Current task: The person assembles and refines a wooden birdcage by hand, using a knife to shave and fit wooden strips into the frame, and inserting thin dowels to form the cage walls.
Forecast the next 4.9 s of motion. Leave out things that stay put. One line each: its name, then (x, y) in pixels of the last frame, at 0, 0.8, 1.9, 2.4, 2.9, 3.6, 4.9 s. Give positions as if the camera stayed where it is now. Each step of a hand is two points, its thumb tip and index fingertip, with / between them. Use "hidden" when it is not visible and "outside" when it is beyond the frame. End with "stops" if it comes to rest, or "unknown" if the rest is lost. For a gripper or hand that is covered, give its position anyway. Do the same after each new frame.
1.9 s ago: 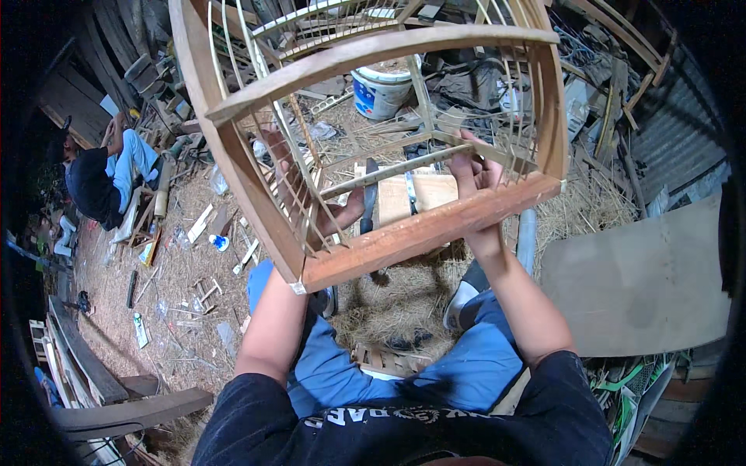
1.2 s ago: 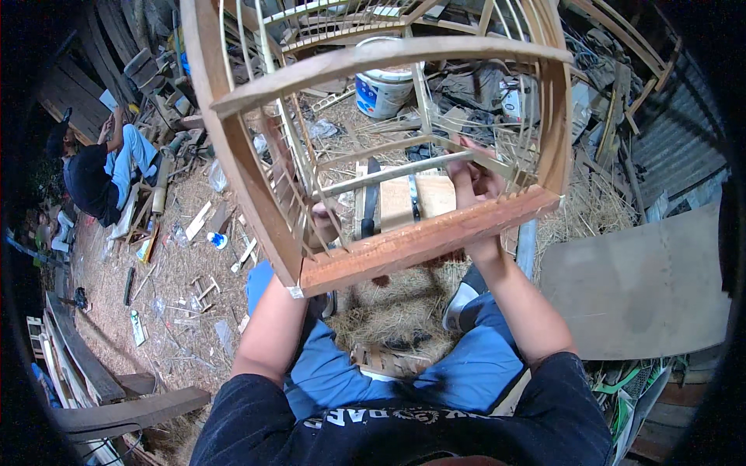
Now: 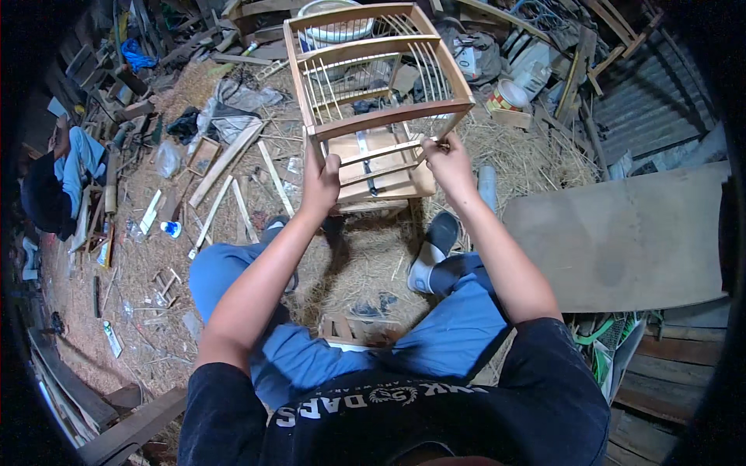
wooden birdcage: (375, 96) (379, 114) (381, 116) (380, 117) (381, 117) (389, 118) (382, 121)
left hand: (332, 159)/(323, 133) (346, 168)/(332, 141) (350, 166)/(336, 148) (347, 167)/(335, 149) (346, 167)/(332, 150) (356, 170)/(334, 141) (331, 121)/(350, 94)
right hand: (422, 140)/(427, 141) (423, 165)/(438, 164) (395, 166)/(405, 157) (395, 165)/(405, 157) (397, 165)/(406, 155) (401, 168)/(411, 161) (397, 168)/(405, 159)

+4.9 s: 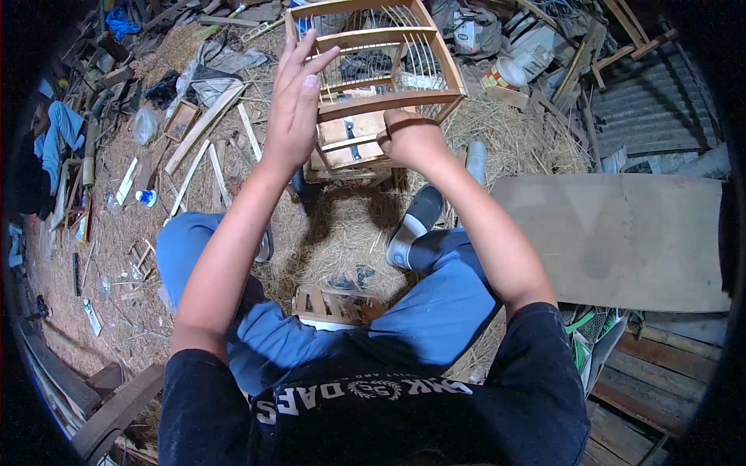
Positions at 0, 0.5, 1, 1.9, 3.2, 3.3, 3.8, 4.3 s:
small knife with a dark handle: (351, 136) (351, 136) (351, 136) (355, 135) (397, 192) (416, 197) (416, 135) (409, 130)
right hand: (383, 134)/(393, 125) (384, 135)/(396, 127) (386, 131)/(397, 125) (354, 167)/(359, 160) (406, 209)/(402, 217) (419, 217)/(418, 226) (422, 147)/(417, 165) (410, 135)/(412, 162)

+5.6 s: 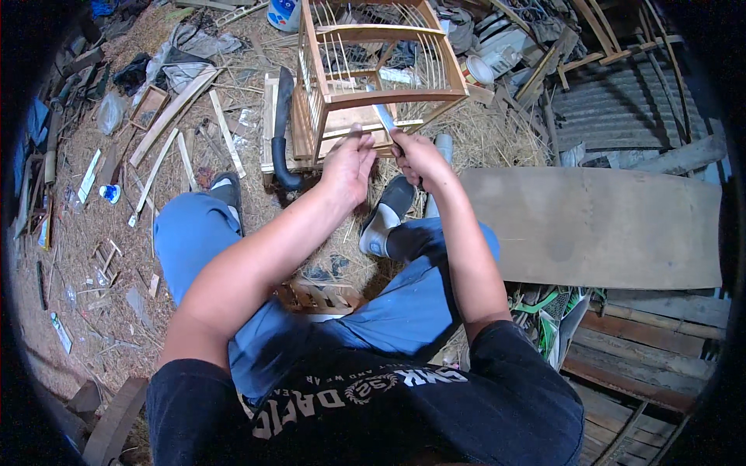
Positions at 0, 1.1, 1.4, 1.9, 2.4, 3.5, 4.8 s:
small knife with a dark handle: (389, 126) (386, 123) (384, 122) (406, 121) (407, 123) (408, 124) (396, 127)
left hand: (357, 127)/(362, 132) (349, 123)/(356, 127) (350, 124)/(355, 126) (346, 126)/(346, 134) (345, 127)/(349, 136) stops

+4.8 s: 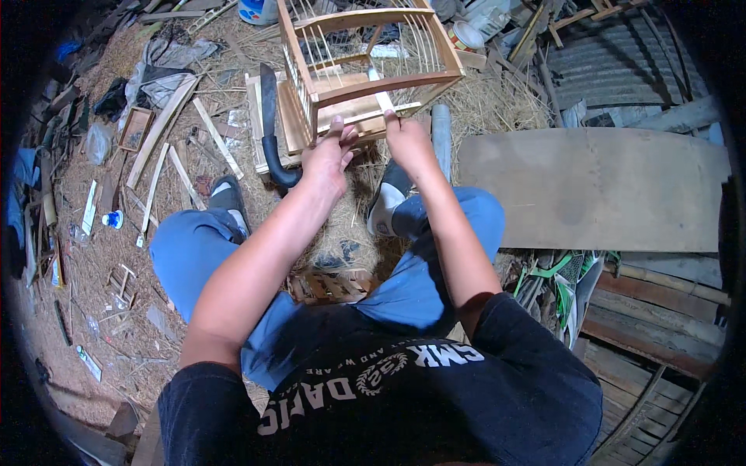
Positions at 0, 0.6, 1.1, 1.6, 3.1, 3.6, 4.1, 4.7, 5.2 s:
small knife with a dark handle: (386, 107) (385, 108) (389, 113) (378, 114) (376, 112) (394, 106) (379, 115) (394, 112) (407, 107)
right hand: (388, 110)/(388, 134) (386, 108)/(391, 134) (396, 112)/(389, 138) (382, 125)/(392, 132) (380, 122)/(388, 138) (396, 113)/(398, 135) (380, 121)/(387, 145) (399, 120)/(396, 138) (411, 117)/(407, 130)

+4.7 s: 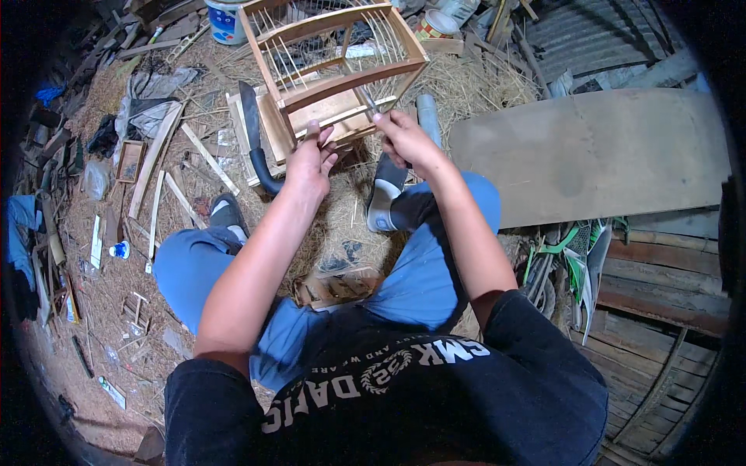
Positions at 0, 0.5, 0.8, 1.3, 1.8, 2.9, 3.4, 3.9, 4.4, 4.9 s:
small knife with a dark handle: (372, 108) (385, 101) (381, 104) (369, 107) (364, 109) (355, 115) (450, 126) (417, 76) (413, 89) hidden
left hand: (312, 120)/(321, 125) (314, 119)/(321, 126) (316, 119)/(324, 126) (314, 120)/(322, 126) (315, 119)/(321, 126) (318, 118)/(325, 126) (351, 128)/(349, 137) (358, 113)/(352, 106) (355, 119)/(347, 110) (358, 120)/(351, 112)
right hand: (377, 115)/(378, 133) (390, 110)/(389, 124) (377, 119)/(374, 132) (376, 110)/(373, 127) (367, 114)/(365, 133) (361, 118)/(365, 136) (461, 132)/(463, 151) (417, 80)/(416, 89) (409, 76)/(403, 89) (402, 68)/(394, 82)

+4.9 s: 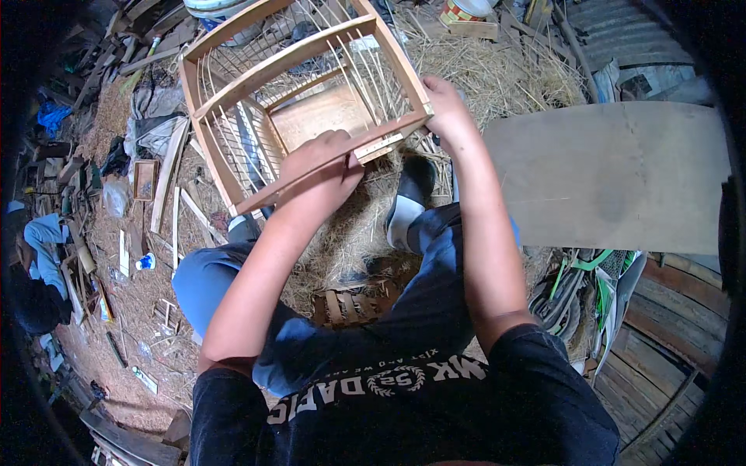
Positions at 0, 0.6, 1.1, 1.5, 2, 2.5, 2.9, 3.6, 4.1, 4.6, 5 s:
wooden birdcage: (305, 100) (302, 113) (299, 120) (300, 124) (300, 122) (305, 126) (308, 119) (307, 121) (310, 124) (310, 114) (306, 104)
small knife with a dark handle: hidden hidden hidden hidden hidden (369, 49) (372, 47) (377, 43) (381, 44) (397, 55) (411, 64)
left hand: (353, 161)/(344, 152) (353, 176)/(342, 157) (351, 177)/(343, 159) (349, 177)/(344, 159) (352, 173)/(341, 166) (355, 175)/(343, 167) (359, 173)/(349, 157) (350, 173)/(349, 162) (354, 177)/(347, 166) (364, 170)/(352, 160) (354, 166)/(346, 153)
right hand: (411, 79)/(404, 95) (394, 75)/(393, 89) (390, 77)/(387, 92) (387, 83)/(385, 90) (384, 67)/(385, 83) (380, 62)/(382, 76) (381, 60)/(388, 69) (389, 61)/(399, 70) stops

